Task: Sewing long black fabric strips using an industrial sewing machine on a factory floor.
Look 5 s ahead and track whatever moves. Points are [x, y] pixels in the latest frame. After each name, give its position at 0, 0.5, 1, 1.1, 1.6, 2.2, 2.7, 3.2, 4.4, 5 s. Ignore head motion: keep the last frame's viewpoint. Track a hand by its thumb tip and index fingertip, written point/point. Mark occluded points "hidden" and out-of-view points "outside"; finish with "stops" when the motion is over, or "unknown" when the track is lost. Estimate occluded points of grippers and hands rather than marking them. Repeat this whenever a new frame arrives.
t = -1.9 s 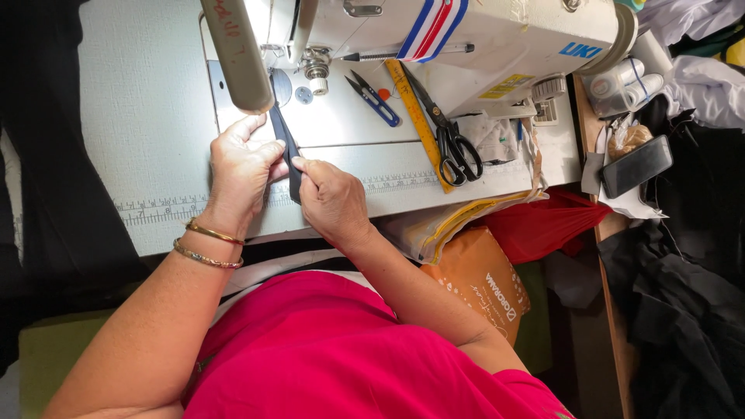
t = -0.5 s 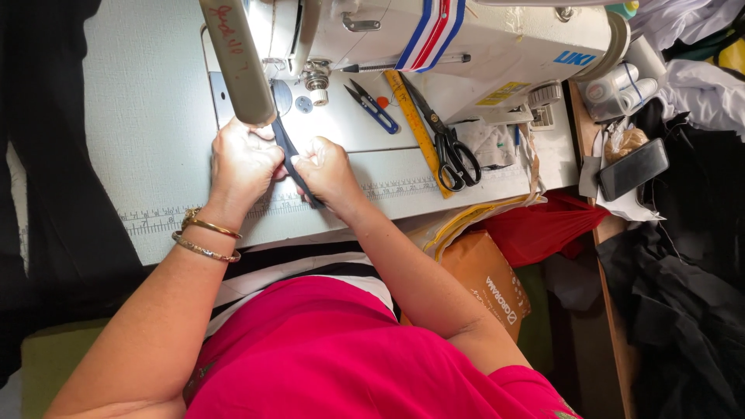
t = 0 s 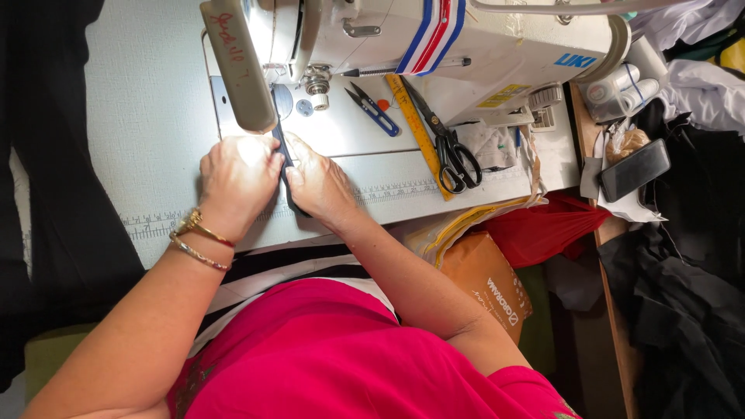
narrow folded black fabric strip: [285, 157] [285, 183] [285, 197] [284, 191] [281, 183] [295, 158] [295, 154] [293, 155] [281, 144] [279, 142]
left hand: [284, 147]/[263, 152] [272, 170]/[283, 156] [262, 169]/[284, 154] [261, 161]/[283, 147] [266, 146]/[279, 143] [280, 133]/[271, 124] [290, 151]/[274, 139] [295, 162]/[278, 147] [283, 184]/[288, 184] [264, 194]/[262, 209]
right hand: [289, 169]/[284, 133] [284, 165]/[281, 158] [280, 161]/[293, 176] [278, 148]/[292, 166] [278, 142]/[289, 159] [287, 145]/[285, 134] [309, 156]/[304, 168] [305, 163]/[298, 173] [299, 188]/[289, 157] [289, 192]/[293, 196]

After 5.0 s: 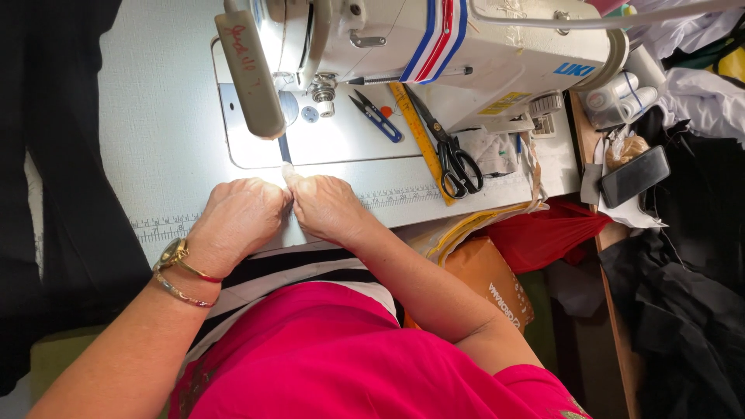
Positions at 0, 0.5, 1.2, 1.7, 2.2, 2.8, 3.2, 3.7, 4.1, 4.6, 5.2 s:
narrow folded black fabric strip: [285, 149] [285, 152] [271, 155] [283, 151] [279, 154] [281, 154] [279, 149] hidden hidden hidden hidden
left hand: [270, 199]/[268, 214] [266, 198]/[262, 214] [265, 156]/[251, 168] [265, 167]/[258, 188] [267, 165]/[258, 194] [270, 172]/[259, 197] [254, 155]/[257, 175] [291, 159]/[268, 156] [258, 144]/[253, 142] [252, 142]/[246, 146] [257, 144]/[248, 151]
right hand: [294, 197]/[298, 202] [292, 199]/[295, 204] [283, 158]/[294, 173] [297, 163]/[295, 143] [294, 166]/[300, 172] [316, 187]/[288, 157] [312, 199]/[284, 168] [311, 196]/[287, 164] [298, 177]/[308, 188] [310, 153]/[291, 139] [309, 153]/[301, 162]

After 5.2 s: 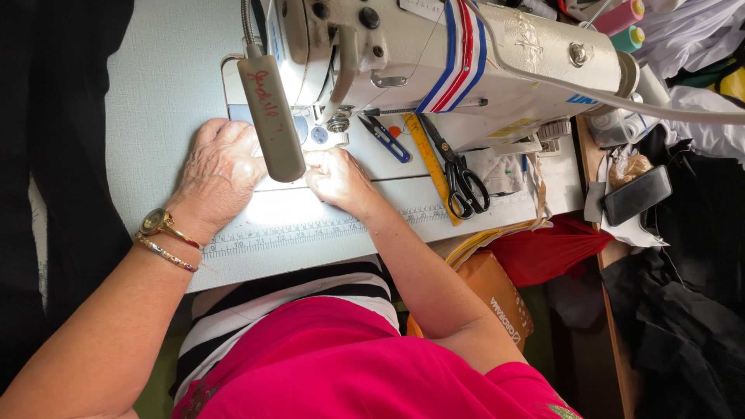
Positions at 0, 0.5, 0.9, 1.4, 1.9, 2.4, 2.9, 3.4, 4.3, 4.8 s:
long black fabric strip: hidden hidden hidden hidden hidden hidden hidden outside [105, 64] [245, 175]
left hand: [267, 167]/[257, 174] [264, 165]/[257, 174] [262, 163]/[254, 173] [268, 162]/[256, 170] [72, 136]/[92, 120] [60, 129]/[32, 142] outside outside [156, 185]/[137, 126] [277, 224]/[255, 189]
right hand: [318, 177]/[311, 185] [313, 174]/[320, 187] [311, 175]/[313, 188] [305, 176]/[309, 187] [317, 176]/[322, 187] [335, 196]/[321, 175] [335, 195]/[320, 174] [334, 195]/[320, 175] [306, 207]/[302, 177] [291, 258]/[291, 252]

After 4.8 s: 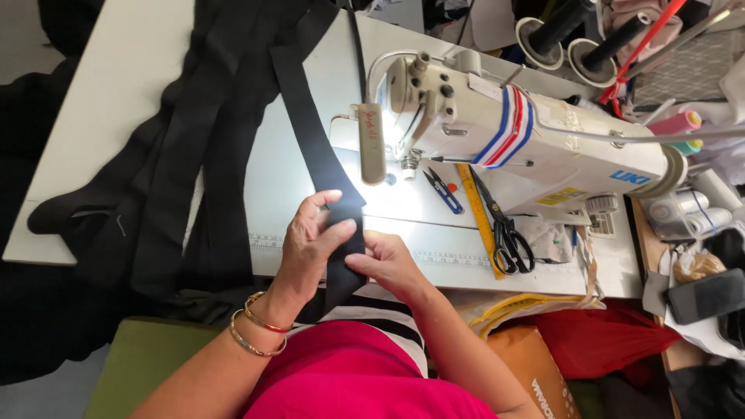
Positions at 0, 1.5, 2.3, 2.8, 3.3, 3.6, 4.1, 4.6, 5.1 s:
long black fabric strip: [332, 186] [361, 227] [352, 249] [390, 248] [402, 248] [396, 251] [390, 238] [382, 232] [389, 241]
left hand: [347, 224]/[336, 198] [342, 233]/[346, 238] [335, 171]/[339, 157] [354, 218]/[365, 218] [380, 228]/[384, 224] [382, 214]/[368, 208] [378, 213]/[364, 207] [369, 211]/[366, 204] [362, 220]/[369, 206]
right hand: [349, 260]/[349, 256] [456, 352]/[451, 334] [395, 328]/[387, 310] [386, 230]/[382, 226] [394, 227]/[392, 223] [384, 223]/[378, 222] [372, 226]/[375, 220] [372, 235]/[372, 221] [380, 234]/[378, 227]

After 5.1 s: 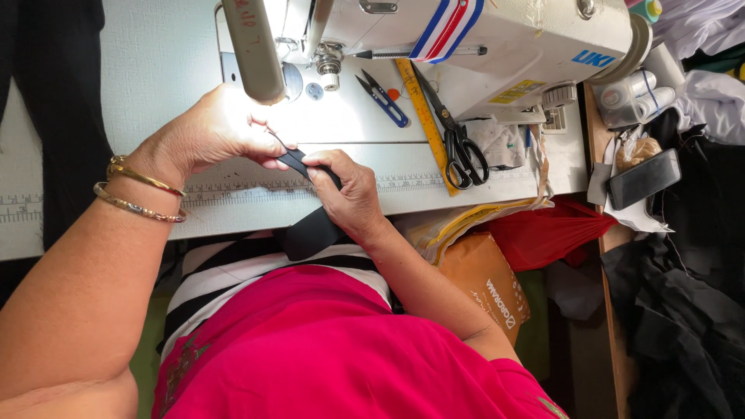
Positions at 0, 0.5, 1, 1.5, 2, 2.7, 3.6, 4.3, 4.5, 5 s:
long black fabric strip: [324, 177] [328, 199] [331, 207] [329, 206] [331, 204] [324, 203] [309, 227] [298, 234] stops
left hand: [286, 155]/[291, 135] [306, 157]/[301, 130] [299, 159]/[297, 144] [304, 159]/[297, 130] [307, 161]/[301, 132] [305, 150]/[291, 117] [282, 153]/[280, 140] [275, 146]/[278, 141] [287, 146]/[284, 139] [275, 120]/[257, 121]
right hand: [311, 170]/[307, 162] [302, 154]/[291, 163] [299, 168]/[298, 175] [302, 161]/[304, 173] [303, 170]/[304, 179] [301, 168]/[298, 174] [303, 169]/[301, 154] [301, 172]/[285, 161] [301, 172]/[286, 161] [286, 160]/[280, 142]

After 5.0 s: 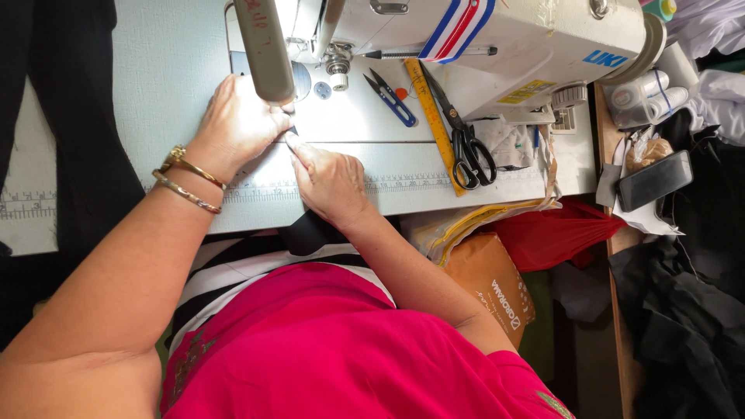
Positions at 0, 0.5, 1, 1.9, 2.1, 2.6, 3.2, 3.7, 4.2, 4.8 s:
long black fabric strip: [306, 230] [310, 223] [315, 190] [302, 186] [300, 181] [302, 179] [301, 178] [303, 175] [299, 164] [310, 171]
left hand: [283, 117]/[265, 118] [271, 107]/[268, 113] [296, 144]/[300, 138] [284, 138]/[299, 122] [282, 131]/[294, 118] [281, 124]/[286, 118] [281, 123]/[280, 108] [274, 119]/[278, 94] [264, 124]/[288, 111] [297, 128]/[288, 116]
right hand: [294, 158]/[288, 140] [297, 152]/[291, 141] [329, 145]/[317, 136] [309, 127]/[302, 108] [308, 121]/[299, 92] [311, 115]/[297, 85] [312, 112]/[292, 80] [307, 96]/[295, 69] [308, 152]/[303, 142] [320, 184]/[328, 148]

